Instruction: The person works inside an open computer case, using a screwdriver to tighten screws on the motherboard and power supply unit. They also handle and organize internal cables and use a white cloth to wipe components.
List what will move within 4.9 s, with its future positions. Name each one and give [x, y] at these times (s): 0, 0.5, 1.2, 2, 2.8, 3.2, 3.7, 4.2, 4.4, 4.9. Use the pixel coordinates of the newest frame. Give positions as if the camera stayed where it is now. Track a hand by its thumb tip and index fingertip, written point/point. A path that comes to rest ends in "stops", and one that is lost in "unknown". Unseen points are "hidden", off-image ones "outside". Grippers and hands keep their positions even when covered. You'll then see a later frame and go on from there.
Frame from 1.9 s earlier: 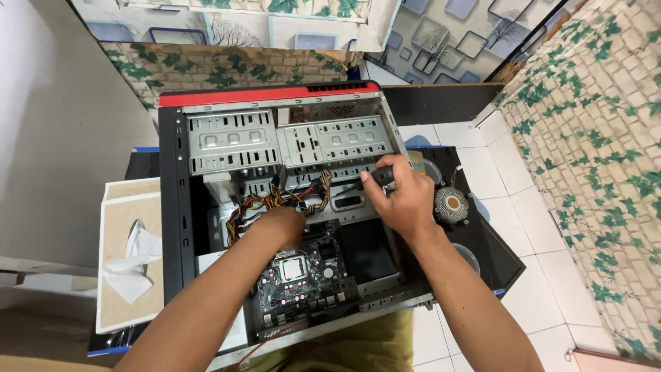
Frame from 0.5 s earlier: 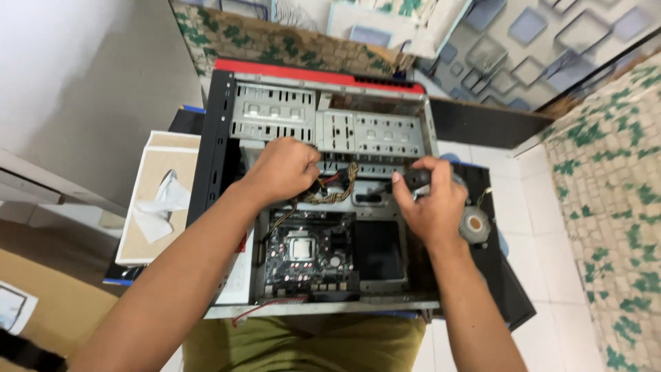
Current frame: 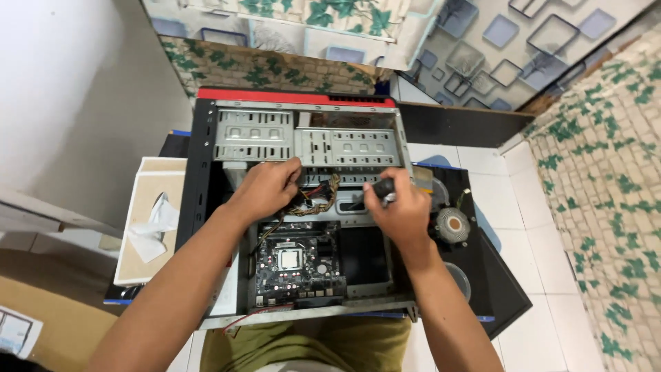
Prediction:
bundle of multicolored power cables: [310, 194] [308, 193] [304, 192] [287, 201] stops
black motherboard: [297, 265] [297, 265] [297, 265] [295, 260] [294, 258] [293, 259] [295, 259] [297, 255] [297, 255] [307, 255]
left hand: [291, 187]/[289, 185] [295, 192]/[299, 187] [287, 191]/[294, 190] [264, 223]/[276, 219] [262, 226]/[268, 233] [268, 229]/[273, 230] [271, 224]/[273, 230] [268, 222]/[271, 227] [268, 221]/[270, 225] [275, 241]/[293, 243]

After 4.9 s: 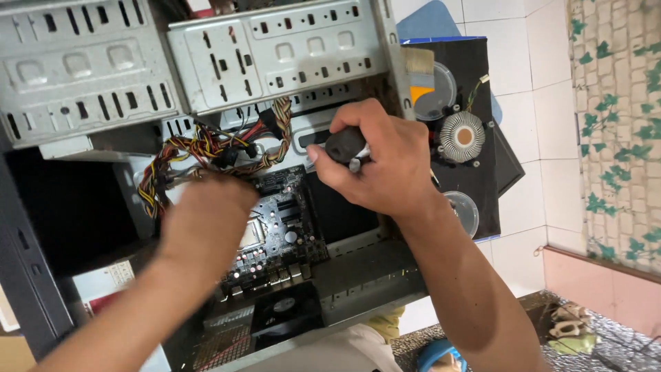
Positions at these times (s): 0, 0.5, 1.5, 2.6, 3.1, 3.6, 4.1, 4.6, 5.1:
black-handled screwdriver: [345, 145] [351, 134] [345, 135] [347, 138] [343, 142] [340, 141] [341, 134] [373, 125] [232, 205]
crumpled white cloth: [360, 159] [363, 151] [359, 150] hidden [359, 157] [353, 156] [354, 150] [320, 186] [271, 236]
black motherboard: [264, 231] [251, 226] [250, 225] [252, 219] [263, 235] [261, 231] [263, 230] [256, 240] [256, 240]
left hand: [212, 227]/[241, 217] [318, 252]/[328, 246] [321, 244]/[325, 241] [321, 246]/[323, 242] [242, 269]/[212, 255] [254, 281]/[227, 269] [267, 287]/[246, 268] [138, 365]/[125, 315] outside/[59, 345]
right hand: [313, 148]/[339, 130] [319, 133]/[348, 120] [315, 135]/[342, 121] [314, 137]/[338, 120] [313, 144]/[338, 129] [312, 141]/[336, 130] [312, 138]/[337, 124] [341, 122]/[366, 98] [234, 191]/[240, 167]

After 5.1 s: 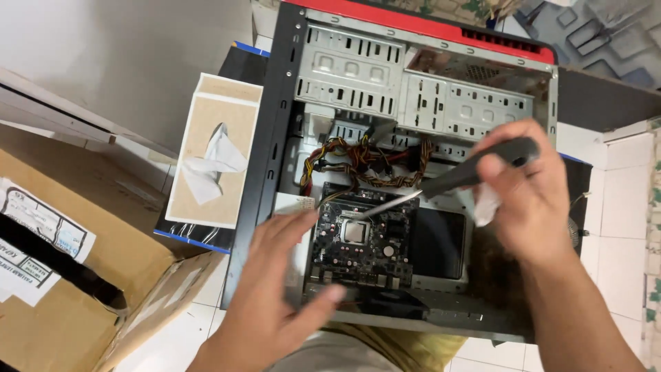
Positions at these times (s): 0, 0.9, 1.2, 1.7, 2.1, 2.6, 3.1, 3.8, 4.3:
black-handled screwdriver: [465, 174] [270, 161] [274, 163] [283, 162] [288, 157] [291, 154] [288, 161] [274, 162] [247, 166]
left hand: [340, 290]/[318, 213] [291, 217]/[259, 223] [281, 217]/[262, 223] [309, 226]/[264, 223] [309, 223]/[267, 222] [309, 224]/[268, 222] [310, 226]/[266, 224] [312, 226]/[254, 224] [291, 238]/[241, 238]
right hand: [482, 163]/[486, 151] [318, 188]/[326, 176] [320, 200]/[325, 170] [325, 195]/[326, 178] [332, 201]/[326, 187] [322, 204]/[324, 179] [321, 183]/[343, 196] [337, 189]/[339, 205] [340, 179]/[339, 191]

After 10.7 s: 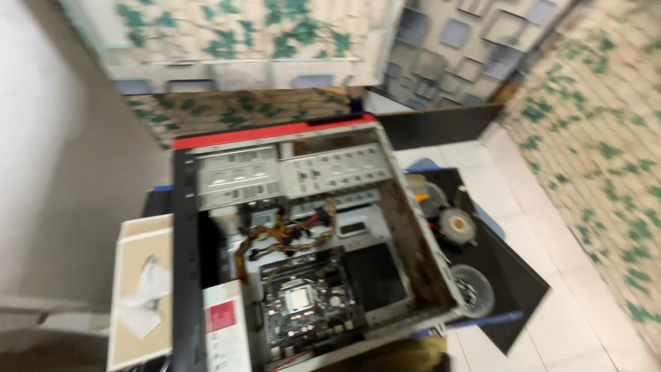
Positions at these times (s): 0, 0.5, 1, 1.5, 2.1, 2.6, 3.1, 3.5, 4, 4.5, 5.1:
black-handled screwdriver: hidden hidden [541, 333] [402, 125] [393, 150] [393, 152] [386, 153] [382, 153] [381, 153] [377, 153] [353, 171]
crumpled white cloth: hidden hidden hidden [388, 163] [379, 180] [378, 182] [374, 183] [372, 187] [378, 184] [375, 184] [362, 193]
small screw: hidden hidden hidden [285, 153] [301, 165] [300, 168] [297, 166] [297, 168] [304, 166] [302, 168] [299, 241]

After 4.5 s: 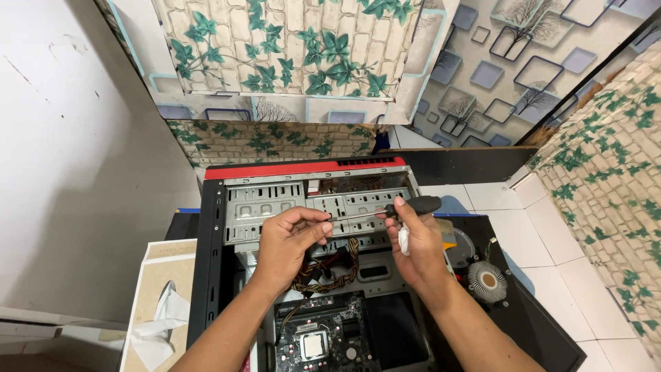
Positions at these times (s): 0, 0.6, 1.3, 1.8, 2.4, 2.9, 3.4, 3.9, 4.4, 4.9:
black-handled screwdriver: [409, 208] [384, 229] [300, 318] [294, 330] [290, 337] [286, 346] [263, 363] outside hidden hidden
crumpled white cloth: [404, 240] [392, 253] hidden hidden [302, 348] [300, 355] [282, 366] hidden hidden hidden
small screw: [330, 219] [319, 296] hidden hidden hidden hidden hidden hidden hidden hidden
left hand: [332, 225]/[329, 217] [289, 219]/[304, 214] [282, 223]/[296, 224] [283, 224]/[293, 226] [283, 224]/[295, 227] [283, 224]/[295, 226] [282, 225]/[295, 227] [283, 224]/[297, 227] [289, 222]/[305, 224] [305, 294]/[297, 304]
right hand: [398, 198]/[396, 206] [398, 209]/[381, 218] [293, 334]/[292, 314] [284, 348]/[285, 324] [280, 359]/[280, 332] [278, 367]/[277, 340] outside/[255, 357] outside/[268, 367] outside outside

